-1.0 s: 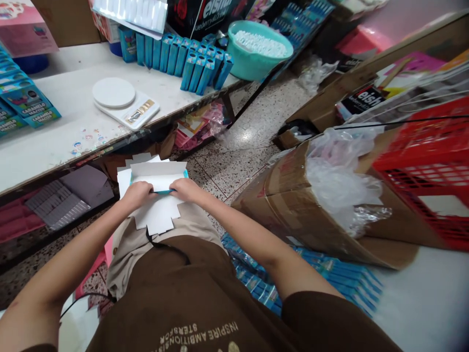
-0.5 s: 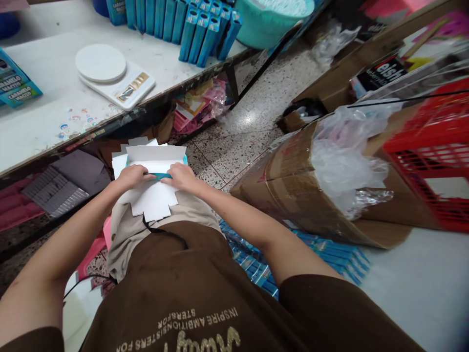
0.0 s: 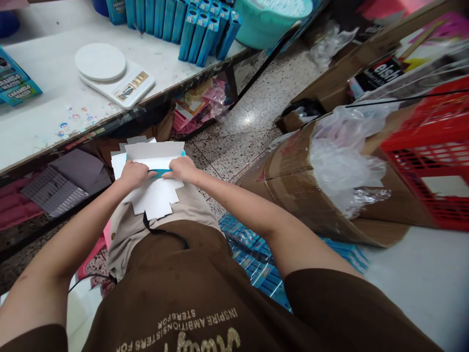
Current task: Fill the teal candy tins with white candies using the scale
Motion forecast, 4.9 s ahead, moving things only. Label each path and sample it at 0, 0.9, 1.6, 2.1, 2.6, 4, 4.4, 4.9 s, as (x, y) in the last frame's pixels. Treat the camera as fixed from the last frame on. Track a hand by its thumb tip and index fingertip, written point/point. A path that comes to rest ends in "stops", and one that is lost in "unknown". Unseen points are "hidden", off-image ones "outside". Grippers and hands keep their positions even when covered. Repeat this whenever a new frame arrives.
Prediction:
teal cardboard display tray: (156, 160) (147, 166) (144, 169) (148, 178) (145, 163) (145, 165) (143, 166) (126, 132)
stack of flat white box blanks: (152, 188) (152, 188) (152, 188) (152, 188) (152, 188) (152, 188) (152, 188) (141, 180)
left hand: (155, 173)/(144, 177) (133, 164)/(135, 149) (143, 199)/(147, 186) (138, 197)/(143, 192) (137, 174)/(137, 173) (145, 176)/(132, 182) (142, 178)/(135, 175) (122, 192)/(103, 178)
right hand: (159, 175)/(171, 172) (146, 204)/(136, 192) (168, 181)/(160, 177) (169, 190)/(167, 189) (164, 165)/(159, 166) (159, 179)/(163, 175) (159, 177)/(164, 176) (155, 159)/(140, 153)

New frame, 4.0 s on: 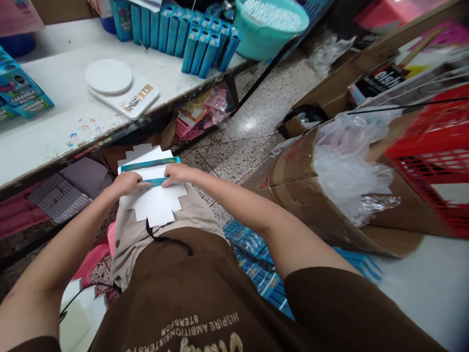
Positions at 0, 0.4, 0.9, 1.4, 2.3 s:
teal cardboard display tray: (150, 172) (148, 173) (135, 142) (46, 121) (44, 121)
stack of flat white box blanks: (154, 192) (154, 192) (146, 187) (146, 186) (145, 184)
left hand: (151, 183)/(137, 188) (147, 185)/(140, 182) (128, 198)/(109, 184) unknown
right hand: (164, 185)/(168, 181) (164, 183)/(169, 183) (161, 167)/(147, 162) (75, 135)/(68, 128) (169, 184)/(175, 178)

